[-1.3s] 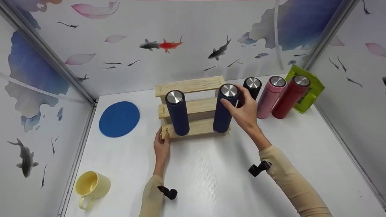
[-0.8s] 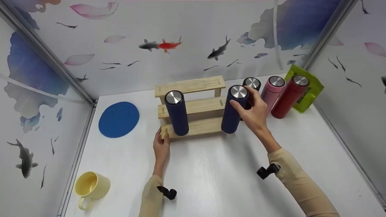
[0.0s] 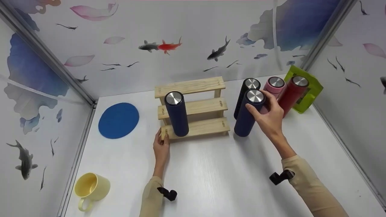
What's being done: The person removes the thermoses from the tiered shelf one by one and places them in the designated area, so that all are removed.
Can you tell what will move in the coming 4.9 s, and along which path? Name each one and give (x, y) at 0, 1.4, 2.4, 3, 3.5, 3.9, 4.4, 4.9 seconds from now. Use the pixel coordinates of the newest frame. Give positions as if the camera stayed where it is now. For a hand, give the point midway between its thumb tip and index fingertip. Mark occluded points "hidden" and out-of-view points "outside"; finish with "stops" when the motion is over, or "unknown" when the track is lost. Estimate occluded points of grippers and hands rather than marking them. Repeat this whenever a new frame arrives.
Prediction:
dark blue thermos: (248, 114) (277, 115) (292, 113) stops
right hand: (256, 99) (290, 101) (309, 97) (311, 99) (315, 94) (311, 86) (291, 85) (268, 89)

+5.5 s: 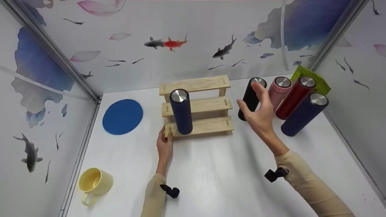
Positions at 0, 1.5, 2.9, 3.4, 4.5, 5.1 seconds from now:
dark blue thermos: (182, 112) (182, 112) (187, 112) (195, 110) (231, 107) (250, 106)
right hand: (248, 92) (190, 97) (188, 100) (198, 97) (237, 92) (257, 90)

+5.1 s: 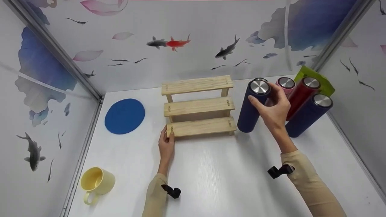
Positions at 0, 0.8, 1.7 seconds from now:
dark blue thermos: (252, 107) (273, 110) (278, 117)
right hand: (260, 91) (283, 94) (291, 104)

